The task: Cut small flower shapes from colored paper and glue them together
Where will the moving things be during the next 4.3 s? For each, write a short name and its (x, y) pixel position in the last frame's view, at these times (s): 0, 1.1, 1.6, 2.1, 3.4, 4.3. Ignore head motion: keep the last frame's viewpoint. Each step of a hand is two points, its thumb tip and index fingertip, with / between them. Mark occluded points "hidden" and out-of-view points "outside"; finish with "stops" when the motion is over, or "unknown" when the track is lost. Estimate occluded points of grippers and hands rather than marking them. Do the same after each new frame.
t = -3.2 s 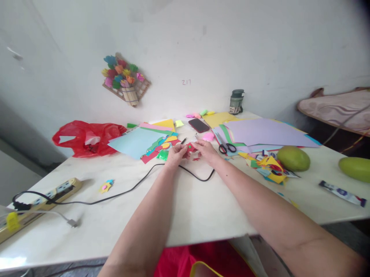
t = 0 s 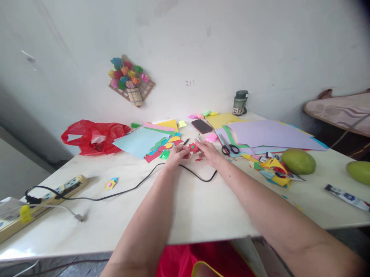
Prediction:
red paper flower: (193, 148) (131, 166) (122, 174) stops
white hot glue gun: (195, 140) (195, 140) (195, 140) (195, 140) (200, 145) (208, 128)
left hand: (192, 149)/(189, 152) (128, 168)/(127, 170) unknown
right hand: (193, 141)/(194, 149) (188, 152)/(190, 156) (189, 151)/(191, 155) (194, 146)/(198, 151) (205, 147)/(205, 144) (212, 135)/(212, 133)

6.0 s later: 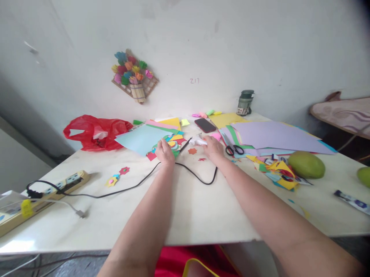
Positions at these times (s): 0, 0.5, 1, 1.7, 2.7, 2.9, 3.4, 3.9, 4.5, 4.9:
small light blue paper piece: hidden hidden hidden (214, 143) (203, 147) (199, 147) (195, 145) (192, 143) (190, 142) (198, 150)
black-handled scissors: (231, 146) (231, 146) (231, 146) (231, 146) (231, 146) (231, 146) (228, 146) (231, 142) (206, 138) (205, 140)
right hand: (204, 144)/(202, 139) (202, 145)/(201, 140) (214, 144)/(215, 144) (219, 142)/(218, 141) (201, 140)/(203, 140) (204, 139)/(204, 138) (232, 149)/(232, 144) (231, 145)/(232, 140) (202, 143)/(204, 142) (201, 146)/(202, 139)

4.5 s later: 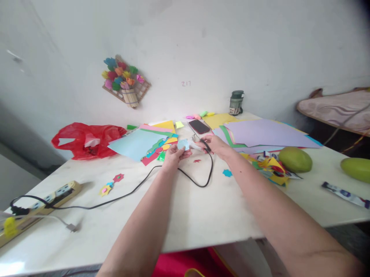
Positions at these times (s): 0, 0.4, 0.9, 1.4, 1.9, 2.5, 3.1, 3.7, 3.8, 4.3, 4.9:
small light blue paper piece: (183, 145) (192, 152) (185, 144) (178, 142) (178, 143) (179, 144) (179, 144) (189, 149) (189, 149) (192, 151) (188, 148)
black-handled scissors: (199, 139) (199, 141) (198, 142) (194, 149) (193, 150) (193, 150) (192, 150) (199, 139) stops
left hand: (187, 147)/(185, 147) (195, 155)/(193, 154) (189, 147)/(186, 147) (182, 144)/(180, 146) (182, 145)/(181, 146) (183, 149)/(182, 147) (184, 148)/(181, 149) (191, 156)/(189, 154) (192, 157)/(189, 154) (194, 157)/(191, 156) (189, 150)/(185, 150)
right hand: (195, 144)/(198, 143) (195, 148)/(195, 141) (193, 148)/(195, 143) (189, 151)/(195, 155) (187, 152)/(192, 157) (188, 154)/(193, 157) (188, 153)/(194, 157) (194, 148)/(196, 141) stops

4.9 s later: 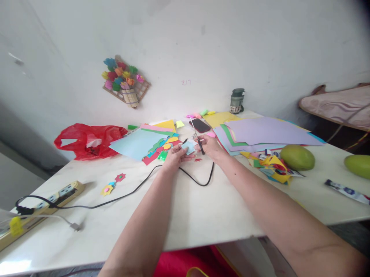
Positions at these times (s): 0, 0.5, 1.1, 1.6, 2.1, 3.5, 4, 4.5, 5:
small light blue paper piece: (189, 147) (188, 146) (183, 144) (180, 143) (179, 143) (181, 144) (183, 148) (188, 153) (188, 148)
black-handled scissors: (198, 139) (198, 139) (196, 142) (194, 146) (193, 147) (193, 148) (194, 147) (196, 142) (196, 140)
left hand: (189, 149)/(186, 149) (192, 151)/(190, 149) (186, 145)/(184, 146) (184, 144)/(184, 147) (183, 144)/(183, 145) (184, 146)/(184, 145) (185, 150)/(186, 148) (190, 155)/(191, 155) (191, 151)/(190, 151)
right hand: (196, 147)/(196, 140) (196, 147)/(195, 140) (192, 148)/(194, 146) (190, 149)/(195, 154) (189, 151)/(195, 155) (191, 151)/(195, 156) (193, 150)/(196, 156) (193, 152)/(193, 144) (194, 149)/(193, 141)

